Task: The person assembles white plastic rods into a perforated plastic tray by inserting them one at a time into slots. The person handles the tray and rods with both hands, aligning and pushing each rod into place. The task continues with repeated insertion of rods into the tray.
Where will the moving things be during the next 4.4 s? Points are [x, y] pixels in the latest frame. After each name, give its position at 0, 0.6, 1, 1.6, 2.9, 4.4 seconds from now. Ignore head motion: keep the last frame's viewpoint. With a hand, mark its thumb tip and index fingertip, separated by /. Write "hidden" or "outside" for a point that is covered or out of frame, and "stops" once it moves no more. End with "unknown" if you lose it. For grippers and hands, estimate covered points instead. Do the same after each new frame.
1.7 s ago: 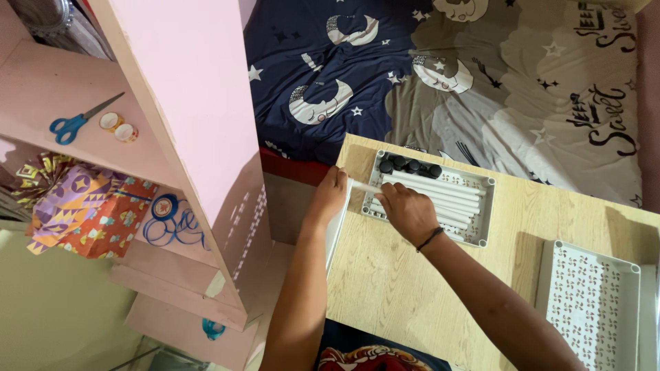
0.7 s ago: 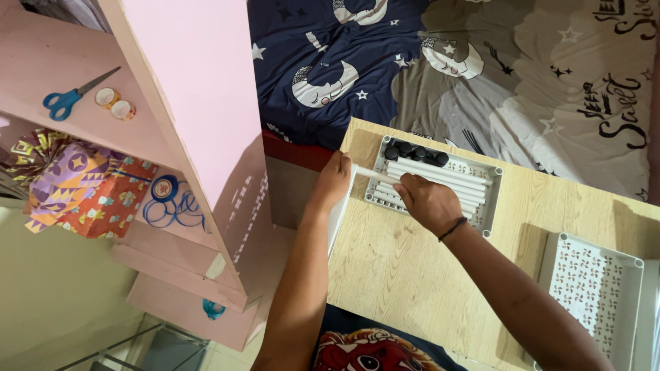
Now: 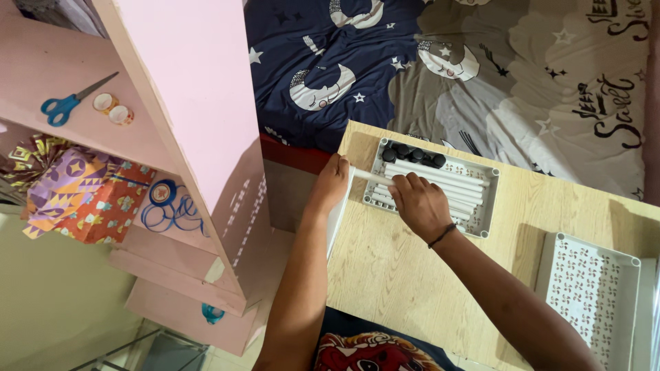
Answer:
right hand: [390, 185]/[398, 184] [387, 182]/[398, 188] [372, 180]/[381, 179] [369, 179]/[378, 181] [360, 177]/[366, 177] [392, 191]/[391, 178]

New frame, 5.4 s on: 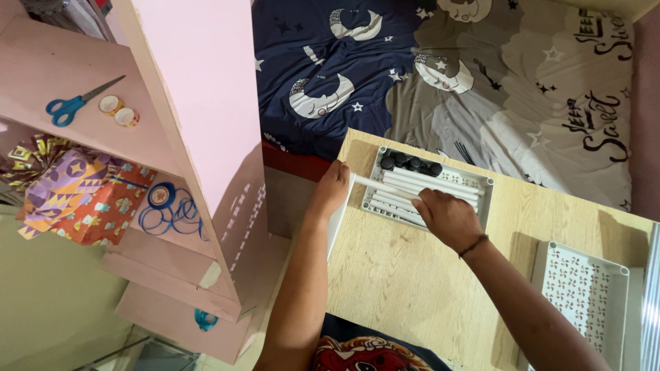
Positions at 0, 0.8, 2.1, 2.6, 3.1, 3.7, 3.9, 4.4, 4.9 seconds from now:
white perforated plastic tray: [335, 216] [336, 215] [333, 217] [334, 217] [335, 215] [334, 216] [333, 219] [336, 234] [345, 233]
white plastic rod: [415, 198] [416, 198] [412, 196] [413, 195] [413, 195] [413, 196] [415, 194] [434, 207] [439, 283]
left hand: [344, 163]/[346, 169] [344, 163]/[346, 168] [342, 163]/[345, 169] [343, 161]/[345, 168] [343, 162]/[345, 168] [343, 161]/[344, 167] [342, 160]/[343, 167] [358, 165]/[353, 169] [333, 252]/[338, 240]
right hand: [416, 203]/[428, 204] [431, 206]/[444, 213] [384, 190]/[394, 193] [383, 188]/[396, 195] [373, 186]/[384, 190] [373, 187]/[381, 184] [396, 194]/[407, 189] [441, 212]/[448, 210] [450, 293]/[457, 286]

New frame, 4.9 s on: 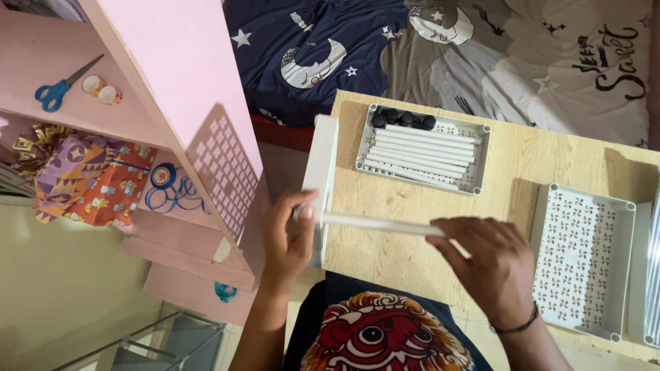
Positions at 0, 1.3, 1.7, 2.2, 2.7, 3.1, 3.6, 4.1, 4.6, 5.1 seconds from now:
white perforated plastic tray: [321, 188] [318, 208] [325, 205] [329, 205] [327, 207] [326, 208] [325, 207] [323, 208] [330, 209] [331, 204]
white plastic rod: [421, 229] [401, 283] [407, 285] [414, 278] [412, 281] [409, 283] [411, 281] [407, 279] [408, 277] [411, 267]
white plastic rod: hidden [412, 175] [412, 175] [417, 167] [419, 173] [421, 175] [422, 174] [421, 170] [426, 177] [425, 167]
left hand: [310, 207]/[315, 195] [315, 200]/[303, 169] [322, 202]/[307, 168] [324, 200]/[306, 168] [324, 202]/[304, 169] [330, 208]/[300, 164] [328, 210]/[299, 166] [327, 207]/[299, 164] [322, 140]/[311, 155] [321, 135]/[316, 148]
right hand: [431, 237]/[439, 230] [445, 194]/[442, 187] [435, 182]/[433, 176] [425, 177]/[432, 175] [445, 179]/[436, 165] [441, 175]/[431, 162] [439, 174]/[431, 159] [424, 169]/[416, 154] [385, 171]/[379, 158] [368, 149]/[376, 159]

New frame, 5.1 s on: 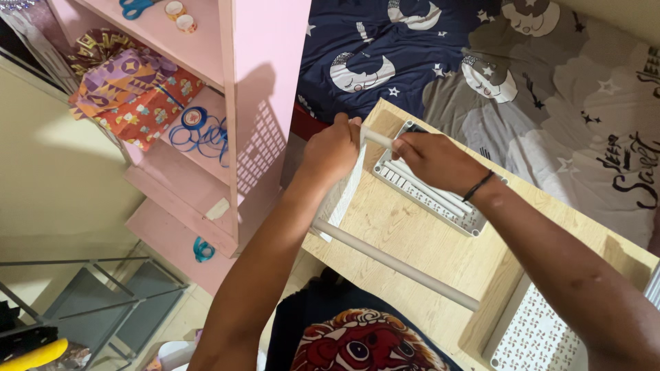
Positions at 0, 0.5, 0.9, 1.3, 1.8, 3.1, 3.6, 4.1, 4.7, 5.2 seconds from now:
white perforated plastic tray: [342, 183] [347, 184] [347, 185] [347, 184] [348, 182] [346, 183] [344, 184] [348, 182] [352, 181] [363, 180]
white plastic rod: [395, 264] [400, 269] [397, 268] [398, 266] [400, 266] [402, 266] [402, 266] [406, 265] [417, 254] [418, 252]
white plastic rod: [440, 169] [446, 172] [446, 173] [446, 172] [446, 171] [445, 171] [444, 173] [451, 175] [456, 179] [469, 175]
left hand: [357, 118]/[347, 130] [369, 123]/[358, 130] [366, 120]/[355, 129] [364, 120]/[354, 129] [365, 118]/[354, 129] [365, 118]/[355, 127] [367, 118]/[356, 127] [376, 122]/[365, 126] [389, 120]/[371, 123] [398, 125]/[372, 115]
right hand: [395, 141]/[398, 154] [382, 139]/[393, 147] [383, 151]/[393, 143] [382, 142]/[390, 144] [392, 152]/[409, 150] [386, 136]/[396, 148] [395, 149]/[404, 148] [405, 152]/[420, 158] [409, 154]/[418, 148] [414, 144]/[421, 149]

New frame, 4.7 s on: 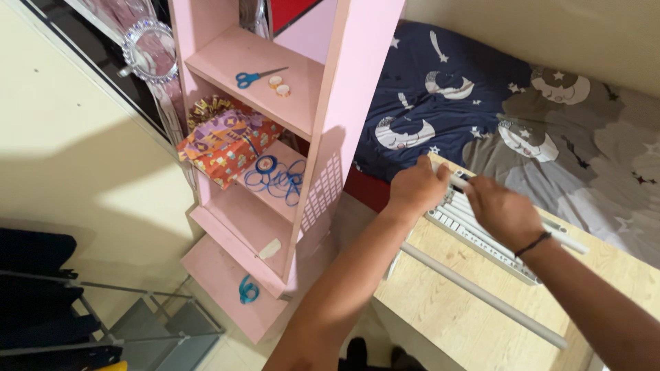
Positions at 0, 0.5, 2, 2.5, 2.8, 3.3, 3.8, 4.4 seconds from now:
white perforated plastic tray: [410, 222] [420, 221] [424, 215] [418, 213] [419, 211] [418, 214] stops
white plastic rod: [483, 295] [482, 294] [480, 284] [472, 281] [475, 281] [472, 279] [469, 276] [464, 281]
white plastic rod: [518, 214] [526, 212] [519, 206] [509, 204] [509, 201] [506, 203] [507, 197] [496, 199]
left hand: [444, 165]/[426, 169] [454, 170]/[427, 163] [447, 163]/[420, 159] [437, 159]/[414, 162] [436, 158]/[415, 159] [432, 158]/[412, 162] [425, 157]/[406, 158] [429, 159]/[411, 161]
right hand: [466, 195]/[474, 189] [470, 186]/[476, 191] [460, 185]/[466, 182] [449, 176]/[454, 182] [452, 181]/[462, 178] [451, 175]/[456, 180] [450, 183]/[456, 179] [444, 172]/[442, 184]

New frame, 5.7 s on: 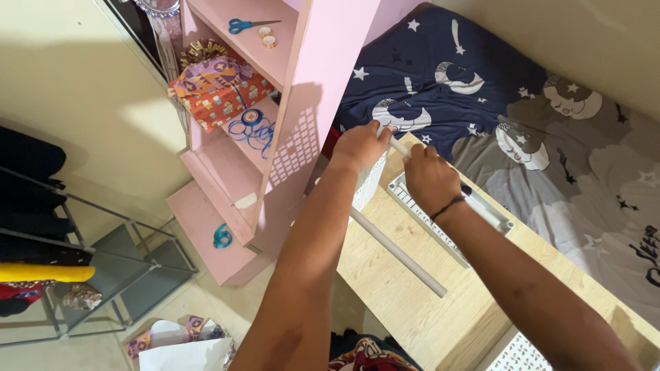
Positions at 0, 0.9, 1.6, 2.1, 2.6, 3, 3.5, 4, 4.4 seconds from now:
right hand: [405, 161]/[417, 161] [405, 155]/[415, 154] [403, 147]/[410, 156] [401, 150]/[410, 151] [400, 146]/[408, 153] [398, 149]/[409, 152] [396, 144]/[406, 157] [397, 149]/[408, 154] [395, 142]/[405, 157]

